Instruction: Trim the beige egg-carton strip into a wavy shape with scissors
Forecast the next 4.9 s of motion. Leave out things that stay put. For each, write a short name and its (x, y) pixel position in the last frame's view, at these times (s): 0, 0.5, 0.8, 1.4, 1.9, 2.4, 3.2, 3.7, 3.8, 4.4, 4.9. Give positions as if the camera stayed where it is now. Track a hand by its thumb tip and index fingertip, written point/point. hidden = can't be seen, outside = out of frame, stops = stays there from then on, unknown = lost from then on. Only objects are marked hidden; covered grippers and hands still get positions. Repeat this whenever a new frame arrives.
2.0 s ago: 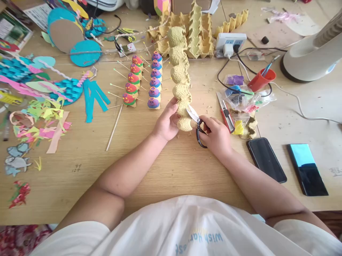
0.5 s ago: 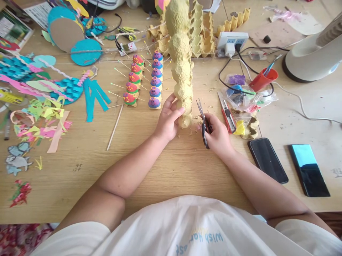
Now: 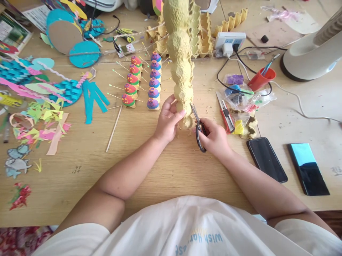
left hand: (186, 108)/(179, 92) (186, 109)/(179, 95) (186, 109)/(179, 94) (181, 104)/(179, 93) (180, 106)/(177, 93) (185, 112)/(179, 94) (182, 111)/(177, 92) (182, 111)/(177, 93) (182, 110)/(177, 93) (178, 106)/(179, 95) (174, 105)/(180, 94)

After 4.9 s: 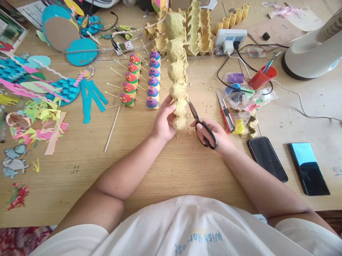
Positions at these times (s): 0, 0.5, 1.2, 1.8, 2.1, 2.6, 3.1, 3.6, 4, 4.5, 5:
beige egg-carton strip: (178, 76) (182, 74) (185, 78) (184, 82) (184, 80) (185, 83) (180, 97) (182, 98) (183, 98) (194, 99) (197, 102)
left hand: (173, 104)/(179, 93) (179, 106)/(181, 95) (179, 103)/(180, 90) (179, 103)/(182, 94) (177, 102)/(180, 92) (173, 98)/(181, 91) (164, 95)/(176, 97) (179, 107)/(175, 106) (167, 104)/(179, 111) (162, 93)/(180, 97) (166, 94)/(181, 96)
right hand: (195, 123)/(194, 128) (190, 127)/(193, 128) (188, 128)/(194, 129) (189, 127)/(195, 130) (190, 129)/(194, 129) (190, 127)/(195, 128) (188, 131)/(193, 128) (188, 133)/(190, 130) (188, 131)/(191, 128) (189, 131)/(192, 129) (187, 132)/(190, 133)

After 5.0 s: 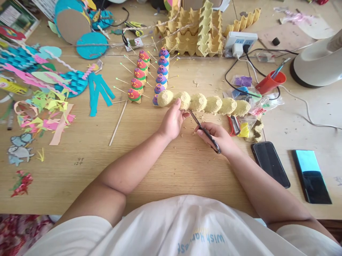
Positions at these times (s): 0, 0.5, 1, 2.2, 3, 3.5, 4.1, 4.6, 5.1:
beige egg-carton strip: (205, 103) (202, 103) (202, 104) (201, 106) (203, 95) (218, 105) (212, 110) (209, 108) (203, 104)
black-handled scissors: (203, 129) (204, 130) (203, 129) (201, 131) (205, 128) (229, 119) (236, 117) (221, 123) (226, 117)
left hand: (174, 93)/(188, 96) (172, 93)/(185, 94) (179, 95)/(186, 100) (176, 93)/(188, 98) (173, 90)/(189, 95) (200, 117)/(206, 123) (208, 128)/(207, 116) (203, 112)/(198, 120) (196, 110)/(193, 117)
right hand: (193, 132)/(195, 133) (195, 129)/(196, 134) (192, 131)/(196, 135) (190, 133)/(197, 136) (193, 134)/(198, 128) (207, 120)/(218, 115) (213, 121)/(222, 113) (202, 126)/(209, 118) (206, 123)/(216, 115)

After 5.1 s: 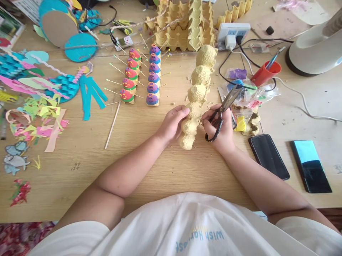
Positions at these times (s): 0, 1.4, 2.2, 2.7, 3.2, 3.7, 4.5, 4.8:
beige egg-carton strip: (196, 100) (190, 94) (189, 94) (188, 93) stops
black-handled scissors: (221, 112) (202, 118) (203, 119) (202, 119) (204, 120) (201, 118) stops
left hand: (189, 106)/(188, 114) (177, 98)/(188, 106) (176, 99)/(187, 104) (177, 98)/(186, 105) (174, 99)/(185, 102) (177, 100)/(183, 107) (179, 100)/(185, 109) (177, 100)/(182, 109)
right hand: (201, 119)/(210, 110) (198, 125)/(198, 111) (199, 124)/(199, 114) (203, 124)/(199, 114) (194, 125)/(200, 116) (197, 126)/(198, 112) (198, 122)/(197, 110) (201, 122)/(197, 111)

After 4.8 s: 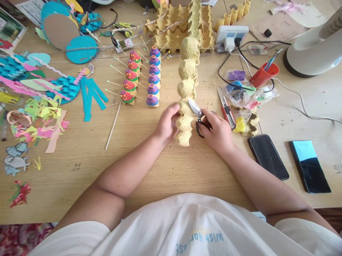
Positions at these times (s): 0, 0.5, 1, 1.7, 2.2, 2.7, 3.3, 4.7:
beige egg-carton strip: (186, 93) (186, 92) (184, 89) (183, 89) (183, 90) (181, 90) (183, 93) (191, 105)
black-handled scissors: (200, 117) (203, 119) (199, 122) (199, 123) (199, 123) (203, 121) (204, 124) (201, 121)
right hand: (200, 123)/(197, 112) (195, 126)/(197, 117) (194, 128)/(195, 121) (195, 128)/(194, 127) (192, 127)/(192, 123) (192, 123)/(195, 124) (195, 125)/(195, 124) (197, 123)/(197, 115)

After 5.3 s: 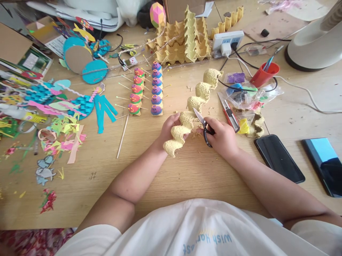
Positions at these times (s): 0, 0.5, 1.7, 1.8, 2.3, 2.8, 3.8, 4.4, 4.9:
beige egg-carton strip: (191, 111) (184, 106) (184, 103) (184, 103) (183, 104) (184, 104) (187, 106) (199, 109) (192, 106)
black-handled scissors: (204, 125) (201, 129) (199, 132) (198, 131) (205, 127) (202, 127) (207, 125) (222, 117) (214, 119)
left hand: (181, 109)/(184, 117) (172, 104)/(180, 113) stops
right hand: (198, 128)/(200, 123) (193, 134)/(196, 127) (190, 138)/(192, 130) (191, 137)/(192, 130) (194, 130)/(198, 127) (196, 132)/(198, 124) (196, 128)/(201, 123) (202, 126)/(209, 117) (199, 127)/(205, 116)

